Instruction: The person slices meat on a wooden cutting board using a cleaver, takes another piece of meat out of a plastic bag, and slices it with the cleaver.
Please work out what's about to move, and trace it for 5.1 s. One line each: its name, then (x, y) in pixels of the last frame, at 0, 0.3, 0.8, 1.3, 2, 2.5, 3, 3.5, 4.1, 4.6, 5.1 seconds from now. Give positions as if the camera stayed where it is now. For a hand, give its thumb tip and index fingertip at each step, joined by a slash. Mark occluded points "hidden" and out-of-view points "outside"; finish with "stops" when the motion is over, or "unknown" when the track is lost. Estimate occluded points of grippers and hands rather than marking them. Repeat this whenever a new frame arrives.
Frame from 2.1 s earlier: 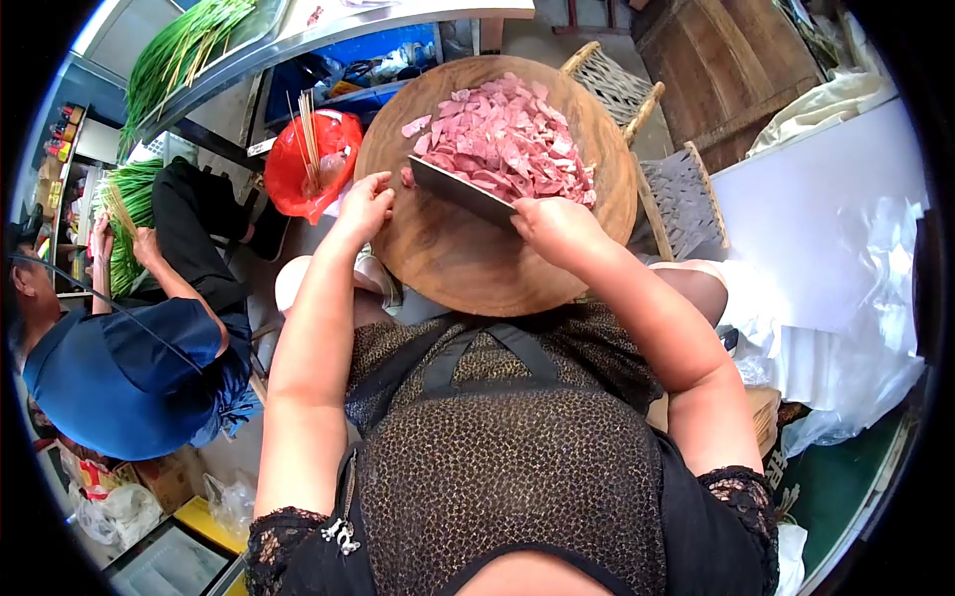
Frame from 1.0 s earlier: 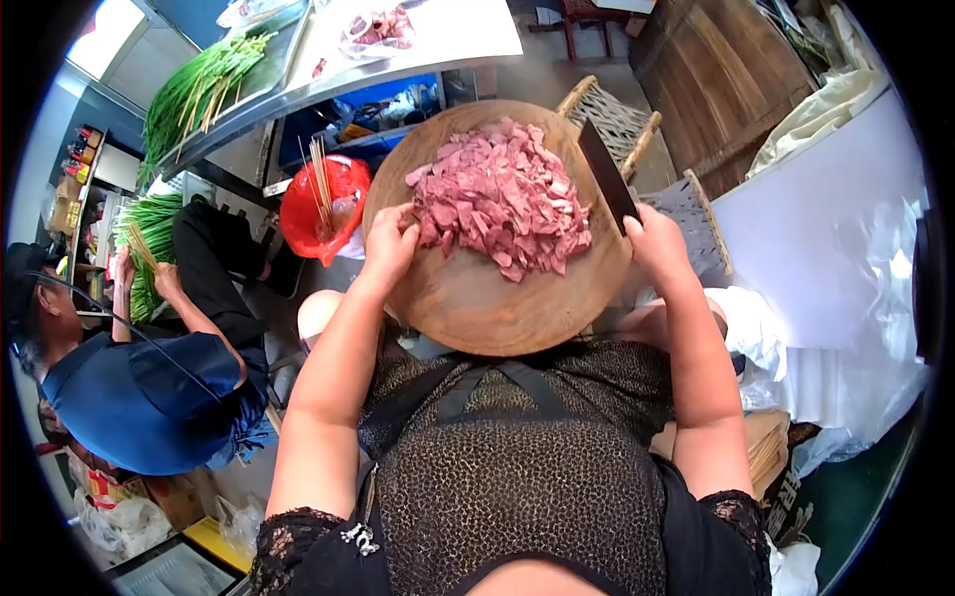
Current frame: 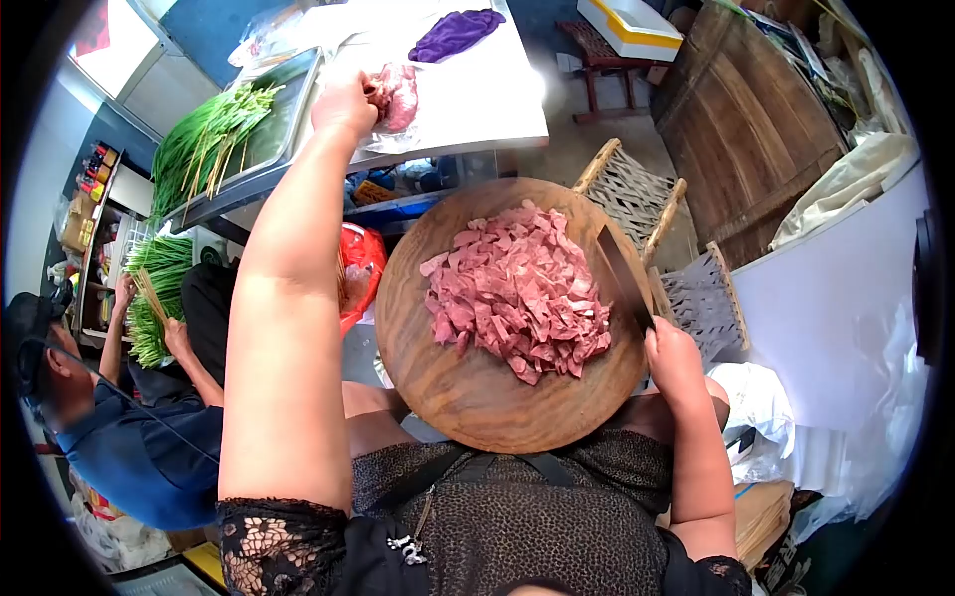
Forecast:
cleaver with wooden handle: (625, 279) (619, 288) (598, 323) (594, 391) stops
clear plastic bag: (388, 122) (372, 141) (396, 238) (466, 417) (541, 405) (520, 442) (504, 399) (575, 379) (552, 384) (557, 365) (577, 321)
large chunk of raw meat: (392, 95) (369, 80) (381, 157) (482, 374) (444, 337) (431, 330) (434, 339) (462, 375) (491, 395) (477, 380) (484, 385)
left hand: (368, 103)/(365, 88) (347, 82)/(343, 64) (353, 159)/(351, 127) (437, 371)/(438, 353) (404, 347)/(392, 342) (396, 356)/(385, 350) (404, 367)/(390, 364) (442, 411)/(424, 405) (492, 420)/(448, 376) (453, 382)/(428, 348) (483, 383)/(432, 334)
right hand: (652, 330)/(652, 320) (645, 333)/(647, 323) (581, 350)/(603, 309) (544, 331)/(537, 317) (600, 366)/(600, 358) (538, 463)/(549, 406) (538, 411)/(545, 403) (596, 357)/(596, 343) (578, 373)/(560, 335) (590, 344)/(589, 344) (623, 313)/(624, 302)

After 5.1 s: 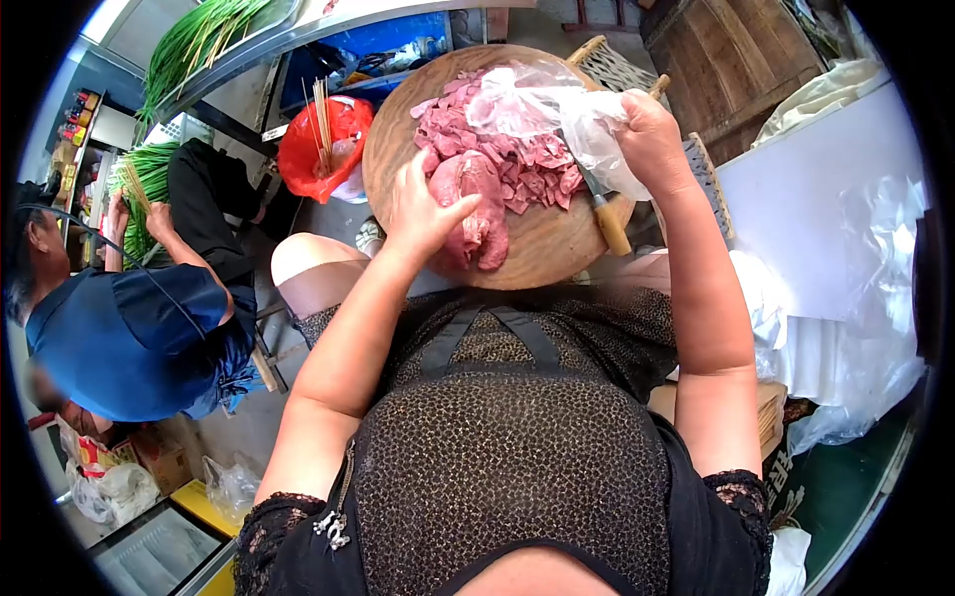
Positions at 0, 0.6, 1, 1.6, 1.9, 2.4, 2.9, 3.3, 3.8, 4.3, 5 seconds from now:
cleaver with wooden handle: (591, 182) (591, 182) (591, 182) (584, 144) (588, 135) (573, 169) (578, 169) (556, 182) (580, 180) (565, 166) (504, 228)
clear plastic bag: (564, 116) (402, 93) (304, 131) (318, 145) stops
large chunk of raw meat: (472, 209) (460, 211) (460, 211) (475, 205) (461, 199) (448, 188) (481, 215) (482, 213) (459, 221) (468, 200) (442, 201)
left hand: (471, 199)/(422, 149) (424, 101)/(418, 78) (327, 140)/(314, 125) (478, 221)/(442, 155) (481, 222)/(491, 188) (441, 209)/(439, 175) (458, 212)/(463, 184) (456, 200)/(453, 159) (461, 216)/(447, 197) (446, 180)/(455, 154) (427, 204)/(376, 159)
right hand: (607, 115)/(608, 106) (447, 115)/(434, 68) (601, 171)/(604, 138) (603, 220)/(615, 173) (601, 214)/(607, 169) (590, 256)/(596, 218) (594, 259)/(607, 220) (579, 273)/(585, 231) (593, 273)/(603, 233) (587, 270)/(598, 223) (546, 303)/(539, 272)

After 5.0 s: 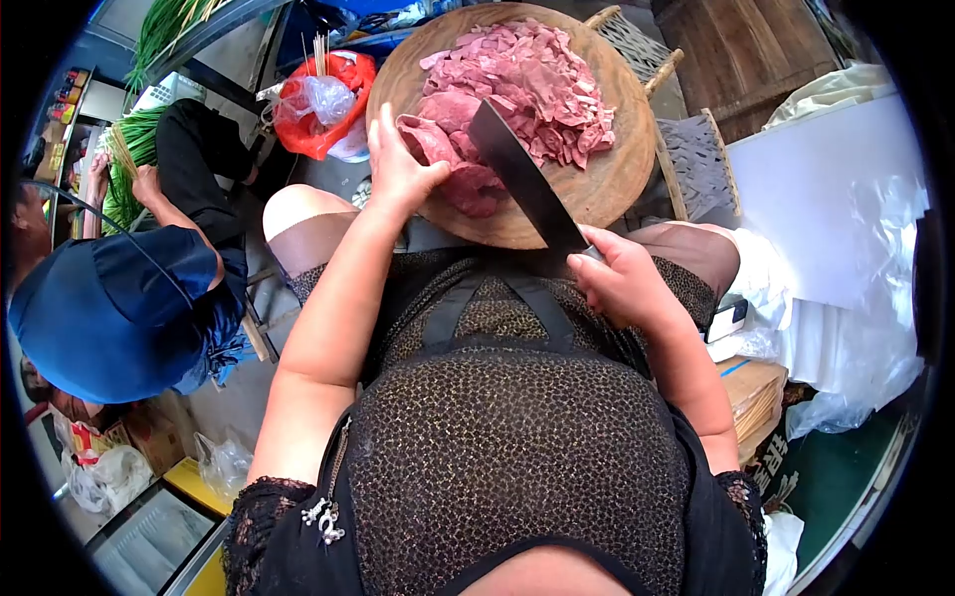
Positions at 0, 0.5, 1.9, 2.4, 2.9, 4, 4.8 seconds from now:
cleaver with wooden handle: (528, 179) (524, 180) (469, 157) (504, 169) (494, 177) (543, 183) (532, 188)
large chunk of raw meat: (454, 153) (453, 156) (449, 155) (440, 157) (447, 158) (463, 122) (463, 122)
strip of raw meat: hidden hidden hidden hidden hidden (389, 122) (466, 40)
left hand: (437, 155)/(385, 106) (440, 177)/(448, 170) (436, 188)/(441, 186) (421, 200)/(428, 198) (434, 190)/(441, 183) (403, 134)/(405, 105) (472, 55)/(462, 22)
right hand: (570, 261)/(560, 229) (570, 261)/(560, 230) (495, 196)/(503, 210) (556, 198)/(557, 212) (538, 221)/(547, 238) (599, 240)/(581, 223) (597, 245)/(579, 214)

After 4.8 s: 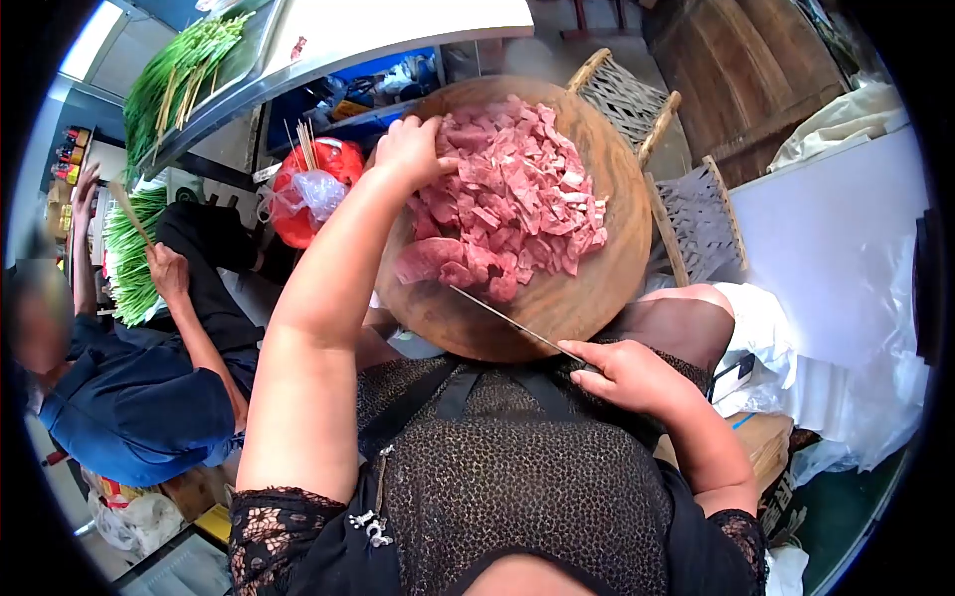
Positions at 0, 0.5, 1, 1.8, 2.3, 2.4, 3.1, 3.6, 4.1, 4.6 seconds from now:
cleaver with wooden handle: (515, 323) (571, 342) (527, 255) (503, 225) (550, 258) (555, 258) (549, 273) (517, 284) (499, 296) (499, 316)
large chunk of raw meat: (452, 265) (474, 278) (409, 280) (413, 281) (469, 262) (475, 271) (461, 260) (465, 288) (447, 301) (451, 306)
pile of sliced meat: (515, 188) (515, 188) (515, 188) (494, 175) (502, 195) stops
strip of raw meat: (443, 137) (422, 153) stops
left hand: (450, 158)/(436, 118) (452, 285)/(479, 242) (395, 285)/(386, 258) (415, 283)/(402, 244) (444, 269)/(453, 231) (460, 293)/(469, 253) (438, 270)/(416, 222) (465, 309)/(445, 289) (451, 295)/(441, 268) (450, 304)/(448, 284)
right hand: (577, 380)/(562, 344) (640, 408)/(626, 370) (576, 315)/(563, 293) (559, 252)/(569, 252) (596, 308)/(592, 307) (599, 311)/(595, 313) (594, 340)/(585, 336) (565, 356)/(557, 344) (545, 360)/(538, 345) (555, 378)/(551, 364)

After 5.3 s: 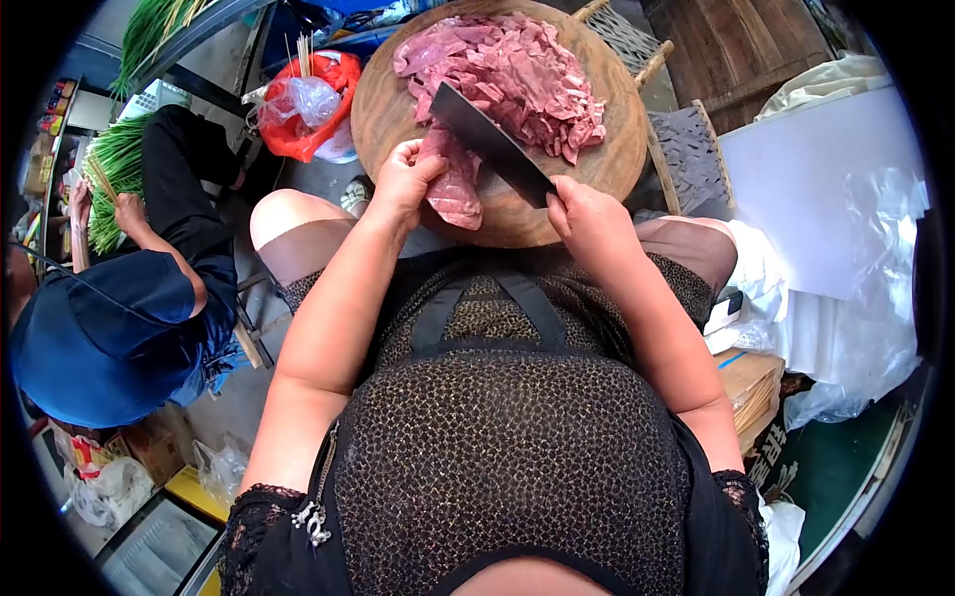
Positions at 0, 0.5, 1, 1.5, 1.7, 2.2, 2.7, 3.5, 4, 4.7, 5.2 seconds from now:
cleaver with wooden handle: (492, 145) (517, 146) (536, 175) (527, 190) (531, 200) (515, 193) (508, 193) (514, 183) (524, 130) (509, 180) (504, 194)
large chunk of raw meat: (452, 177) (443, 155) (460, 156) (446, 159) (446, 161) (441, 160) (449, 174) (430, 167) (464, 175) (476, 168) (475, 177)
left hand: (447, 160)/(442, 144) (439, 158)/(427, 133) (465, 171)/(462, 134) (459, 194)/(466, 182) (458, 196)/(466, 186) (455, 202)/(461, 200) (457, 208)/(461, 209) (462, 69)/(459, 62) (470, 188)/(445, 165) (462, 197)/(457, 174) (466, 216)/(464, 192)
right hand: (552, 199)/(556, 195) (568, 221)/(559, 216) (580, 237)/(571, 237) (584, 253)/(577, 240) (591, 260)/(584, 248) (571, 246)/(575, 245) (573, 229)/(574, 226) (577, 227)/(576, 222) (568, 206)/(559, 202) (565, 236)/(567, 225) (565, 248)/(575, 249)

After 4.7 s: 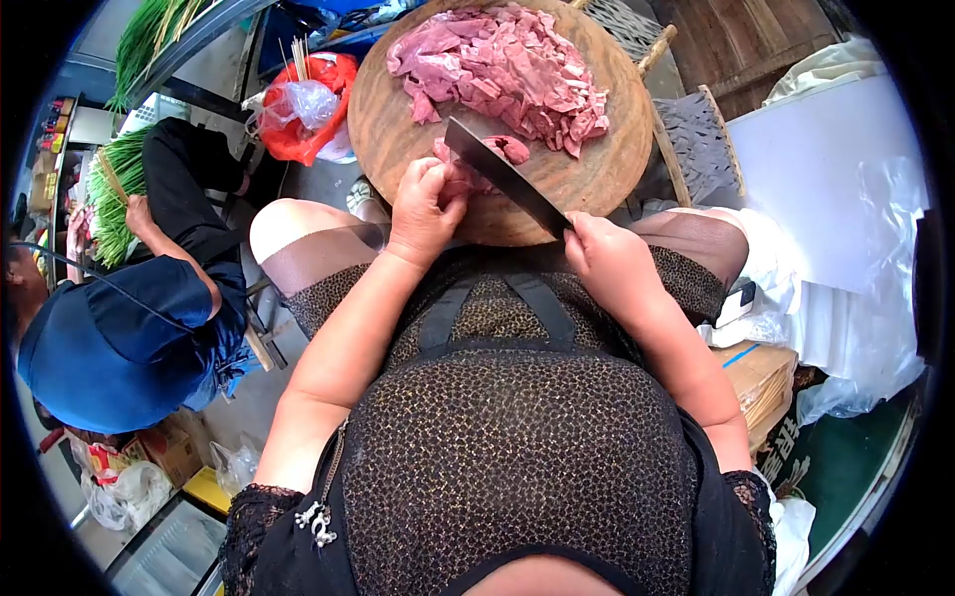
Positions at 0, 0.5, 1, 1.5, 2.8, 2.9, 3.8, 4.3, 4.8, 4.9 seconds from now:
cleaver with wooden handle: (507, 179) (502, 194) (454, 166) (503, 188) (582, 161) (584, 160) (545, 169) (530, 170) (519, 176) (519, 176)
large chunk of raw meat: (475, 167) (473, 176) (486, 175) (493, 158) (493, 158) (493, 158) (480, 169) (474, 170) (465, 177) (465, 177)
thick slab of raw meat: hidden hidden hidden (384, 106) (427, 41) (442, 54) stops
left hand: (461, 196)/(454, 174) (466, 217)/(462, 192) (473, 222)/(477, 203) (388, 88)/(368, 76) (493, 40)/(490, 26) (503, 113)/(509, 104) (471, 162)/(458, 151) (463, 162)/(454, 155) (452, 166)/(447, 159) (450, 167)/(447, 159)
right hand: (567, 235)/(569, 223) (566, 247)/(578, 247) (507, 218)/(514, 220) (571, 231)/(571, 228) (620, 222)/(614, 214) (623, 221)/(617, 213) (599, 237)/(588, 222) (579, 236)/(570, 224) stops

